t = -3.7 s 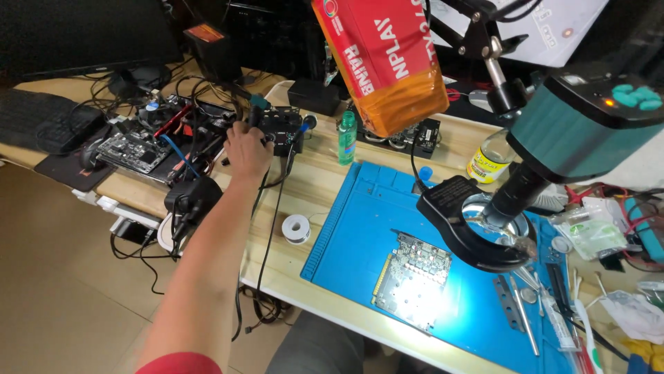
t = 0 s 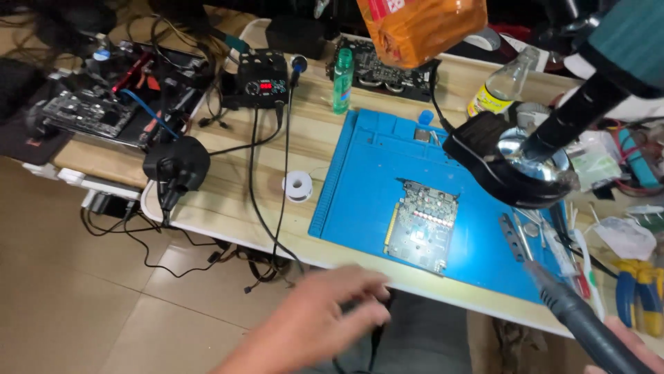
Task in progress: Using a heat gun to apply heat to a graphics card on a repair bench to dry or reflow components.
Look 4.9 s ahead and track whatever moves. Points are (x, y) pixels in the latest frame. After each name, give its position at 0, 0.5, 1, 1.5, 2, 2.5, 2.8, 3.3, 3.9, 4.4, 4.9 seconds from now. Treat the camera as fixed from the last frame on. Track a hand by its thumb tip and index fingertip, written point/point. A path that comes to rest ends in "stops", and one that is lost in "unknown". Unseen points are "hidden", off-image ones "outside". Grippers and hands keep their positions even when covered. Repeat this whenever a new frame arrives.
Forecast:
black heat gun: hidden (550, 314) (545, 309) (593, 302) (554, 265) (559, 265) (566, 264) (561, 263) (551, 260) (558, 260) (562, 269)
left hand: (378, 301)/(389, 277) (259, 96)/(245, 85) (261, 92)/(255, 89) (255, 90)/(257, 88) (257, 123)/(253, 113) (394, 187)/(399, 170) (395, 182)/(402, 175) (398, 186)/(402, 179) (395, 180)/(400, 182) (397, 179)/(401, 180) (403, 182)/(397, 187)

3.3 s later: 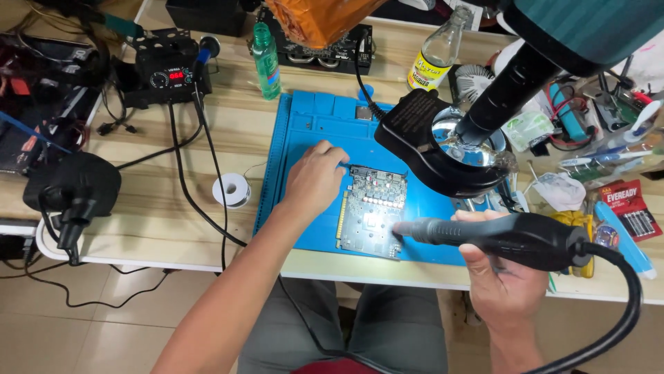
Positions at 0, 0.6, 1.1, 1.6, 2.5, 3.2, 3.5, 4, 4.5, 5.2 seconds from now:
black heat gun: (500, 237) (491, 234) (497, 233) (501, 242) (495, 295) (489, 310) (490, 311) (501, 311) (497, 311) (488, 289)
left hand: (341, 168)/(345, 160) (337, 163)/(343, 163) (337, 162)/(342, 162) (343, 165)/(339, 171) (347, 168)/(352, 165) (347, 159)/(344, 171) (356, 161)/(344, 171) (351, 162)/(350, 169) (357, 170)/(356, 172) (347, 160)/(347, 164)
right hand: (466, 244)/(468, 217) (457, 242)/(461, 216) (460, 238)/(468, 212) (462, 246)/(470, 220) (458, 289)/(462, 262) (449, 303)/(452, 273) (449, 305)/(456, 273) (466, 304)/(485, 272) (464, 299)/(472, 270) (455, 282)/(471, 249)

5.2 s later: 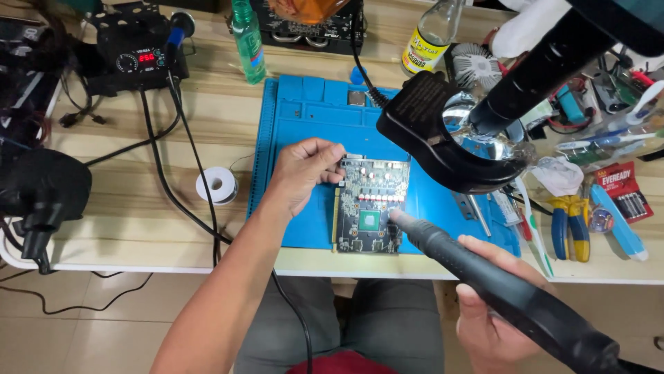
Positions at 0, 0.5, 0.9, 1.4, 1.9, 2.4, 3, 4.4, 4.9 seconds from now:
black heat gun: (498, 289) (493, 289) (483, 298) (479, 304) (484, 296) (442, 295) (473, 293) (450, 316) (469, 305)
bare graphics card circuit board: (370, 206) (364, 190) stops
left hand: (341, 150)/(341, 153) (328, 141)/(331, 143) (328, 142)/(332, 144) (329, 143)/(334, 144) (327, 144)/(333, 145) (332, 143)/(342, 143) (333, 143)/(342, 141) (328, 143)/(336, 141) (328, 144)/(336, 142)
right hand: (465, 283)/(477, 245) (457, 282)/(469, 246) (449, 292)/(487, 268) (448, 302)/(486, 279) (454, 297)/(495, 279) (443, 332)/(464, 279) (452, 301)/(494, 287) (422, 313)/(456, 293) (443, 303)/(477, 284)

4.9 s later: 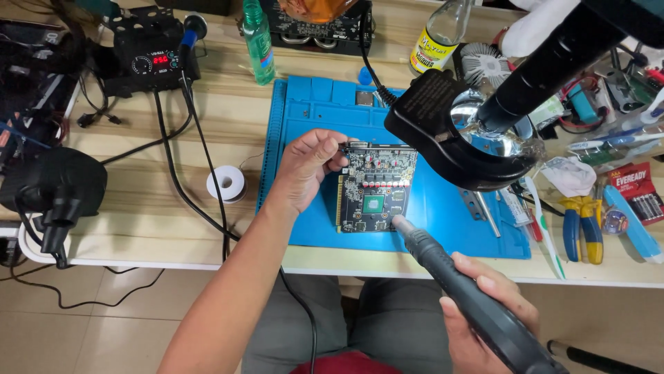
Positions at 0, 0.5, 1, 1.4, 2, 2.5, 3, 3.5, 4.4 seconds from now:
black heat gun: (475, 302) (502, 283) (493, 290) (504, 289) (496, 286) (505, 272) (532, 263) (516, 288) (495, 291)
right hand: (449, 300)/(483, 281) (468, 279)/(511, 263) (463, 286)/(507, 267) (472, 291)/(516, 273) (461, 286)/(505, 266) (469, 271)/(518, 251) (492, 261)/(541, 243) (481, 286)/(525, 265) (463, 294)/(505, 271)

